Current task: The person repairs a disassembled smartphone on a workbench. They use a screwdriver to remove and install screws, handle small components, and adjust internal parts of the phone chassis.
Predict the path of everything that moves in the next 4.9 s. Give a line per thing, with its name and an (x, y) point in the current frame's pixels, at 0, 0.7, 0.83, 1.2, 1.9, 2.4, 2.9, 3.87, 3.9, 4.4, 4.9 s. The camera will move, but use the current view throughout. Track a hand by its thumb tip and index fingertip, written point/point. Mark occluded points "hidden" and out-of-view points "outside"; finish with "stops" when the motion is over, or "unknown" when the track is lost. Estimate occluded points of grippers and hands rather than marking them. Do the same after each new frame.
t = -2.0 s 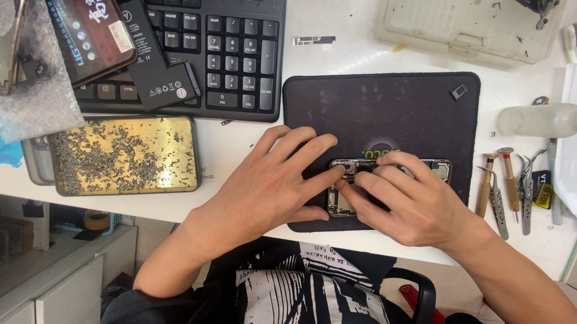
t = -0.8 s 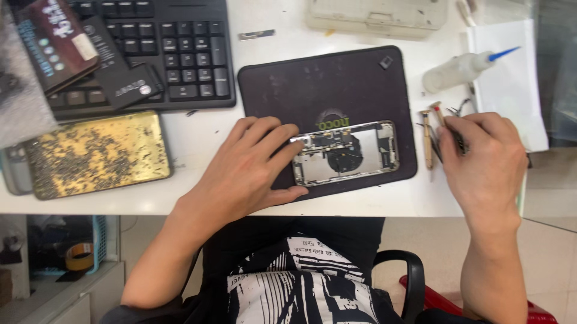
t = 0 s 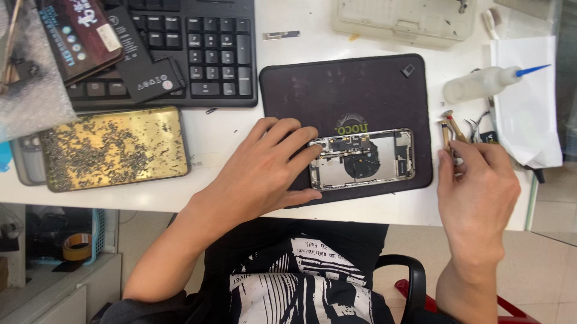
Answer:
gold precision screwdriver with black band: (448, 144) (376, 152) (365, 146) (356, 151) stops
right hand: (441, 155)/(452, 144) (346, 161)/(373, 132) (342, 158)/(386, 107) (336, 157)/(367, 129) (335, 158)/(366, 133) (336, 159)/(365, 137) (336, 157)/(364, 137) (333, 155)/(359, 133) (333, 155)/(359, 132) (333, 161)/(358, 141) (337, 157)/(368, 132)

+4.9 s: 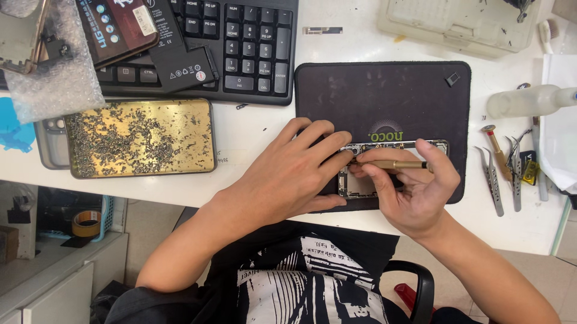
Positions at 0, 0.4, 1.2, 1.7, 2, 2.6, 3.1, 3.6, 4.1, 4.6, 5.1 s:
gold precision screwdriver with black band: (390, 165) (389, 169) (387, 170) (389, 167) (385, 165) (425, 168) (513, 180) (501, 185) (485, 178) (483, 182) (414, 182)
left hand: (342, 205)/(345, 152) (342, 205)/(346, 153) (341, 207)/(343, 154) (342, 204)/(342, 154) (340, 203)/(340, 155) (338, 206)/(347, 155) (352, 213)/(369, 161) (362, 202)/(380, 159) (374, 195)/(398, 154) (372, 196)/(392, 157) (373, 202)/(394, 162)
right hand: (370, 166)/(415, 146) (367, 169)/(407, 156) (364, 169)/(403, 160) (367, 165)/(406, 153) (365, 164)/(403, 148) (402, 165)/(470, 143) (498, 177)/(569, 146) (486, 184)/(550, 152) (469, 181)/(527, 140) (465, 185)/(523, 144) (411, 177)/(408, 146)

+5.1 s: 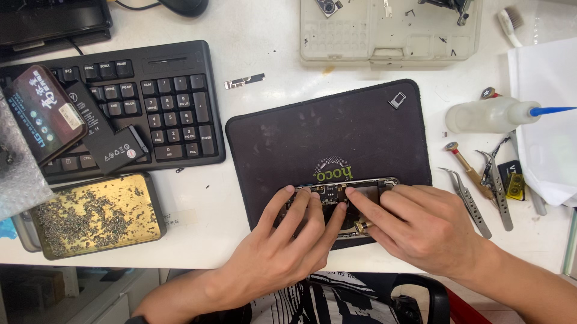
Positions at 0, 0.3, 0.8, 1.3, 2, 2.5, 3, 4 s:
gold precision screwdriver with black band: (364, 226) (363, 231) (361, 240) (360, 245) (433, 228) (540, 204) outside outside
opened smartphone chassis with logic board: (341, 210) (338, 209) (341, 210) (340, 209) (335, 213) (343, 223) (345, 216) (344, 211)
left hand: (326, 249)/(339, 208) (325, 242)/(323, 203) (328, 243)/(321, 207) (316, 242)/(316, 215) (311, 235)/(317, 213) (330, 254)/(321, 220) (332, 245)/(323, 215) (333, 242)/(323, 210)
right hand: (367, 217)/(350, 190) (369, 212)/(351, 189) (378, 217)/(351, 200) (366, 228)/(348, 205) (510, 216)/(444, 176) outside/(519, 138) outside outside

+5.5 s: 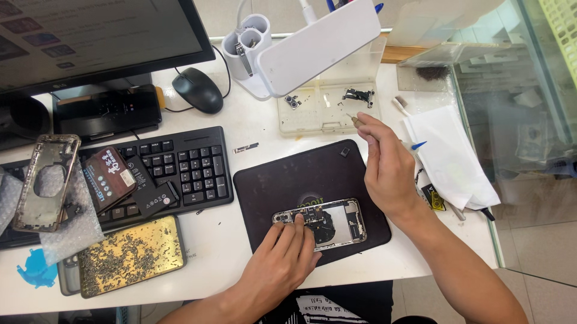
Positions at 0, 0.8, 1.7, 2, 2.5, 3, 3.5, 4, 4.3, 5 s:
gold precision screwdriver with black band: (360, 123) (352, 126) (349, 219) (356, 221) (388, 216) stops
gold precision screwdriver with blue band: hidden hidden hidden hidden hidden hidden (432, 177) (432, 177) (433, 178) (472, 233)
white paper envelope: (450, 157) (450, 157) (450, 157) (450, 157) (450, 157) (442, 162) (453, 150) (444, 141) (460, 137) (446, 154)
left hand: (317, 255)/(304, 228) (315, 254)/(305, 226) (309, 233)/(304, 224) (309, 236)/(303, 231) (310, 235)/(300, 228) (309, 232)/(300, 227) stops
right hand: (370, 136)/(365, 127) (360, 134)/(356, 119) (361, 214)/(353, 200) (368, 215)/(362, 201) (393, 234)/(384, 221) (433, 199)/(430, 193) (468, 193)/(471, 185) (449, 187)/(450, 186) (447, 201)/(454, 196) (512, 248)/(502, 242)

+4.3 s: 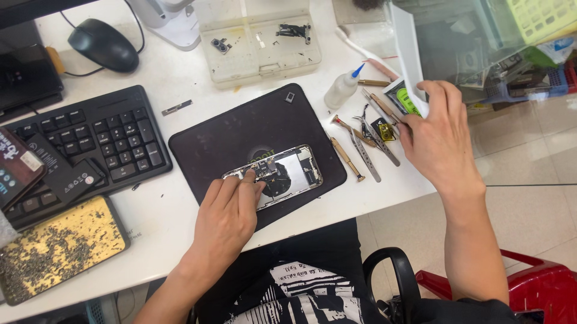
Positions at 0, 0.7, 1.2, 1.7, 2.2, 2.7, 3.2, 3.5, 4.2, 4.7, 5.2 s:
gold precision screwdriver with blue band: (385, 108) (423, 155) (297, 153) (292, 154) (291, 154) (286, 168) (247, 179) (243, 179) (229, 184) hidden hidden
white paper envelope: (408, 59) (391, 85) stops
left hand: (261, 185)/(251, 177) (258, 185)/(248, 182) (261, 185)/(249, 186) (260, 189)/(250, 185) (262, 190)/(253, 184) (304, 228)/(261, 193) (304, 216)/(267, 197) (303, 215)/(267, 199) (292, 215)/(272, 200) (283, 219)/(271, 199) (286, 218)/(273, 198)
right hand: (401, 130)/(407, 124) (461, 162)/(452, 158) (288, 159)/(305, 109) (281, 163)/(300, 118) (280, 166)/(295, 123) (285, 175)/(295, 142) (255, 190)/(244, 161) (253, 190)/(241, 162) (241, 200)/(216, 192) (254, 212)/(218, 205) (247, 201)/(230, 182)

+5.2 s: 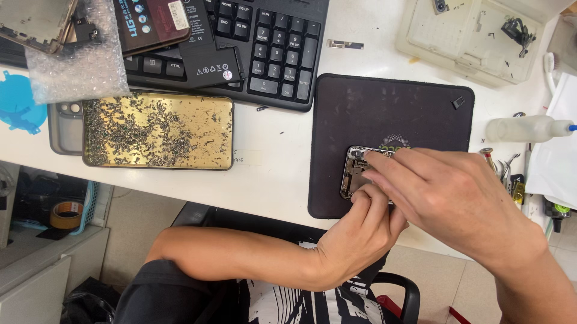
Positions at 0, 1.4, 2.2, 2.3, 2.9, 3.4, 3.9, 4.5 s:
opened smartphone chassis with logic board: (393, 177) (391, 176) (379, 176) (387, 177) (406, 179) (397, 175) (396, 178) (388, 175)
left hand: (382, 215)/(384, 189) (378, 218)/(375, 192) (374, 214)/(375, 191) (387, 213)/(380, 178) (380, 216)/(397, 171) (386, 222)/(407, 181) (363, 208)/(379, 148) (361, 207)/(383, 173)
right hand: (378, 185)/(373, 155) (381, 184)/(365, 155) (372, 191)/(354, 158) (413, 208)/(419, 180) (476, 198)/(485, 189) (459, 201)/(462, 180) (405, 210)/(411, 190) (395, 207)/(406, 188)

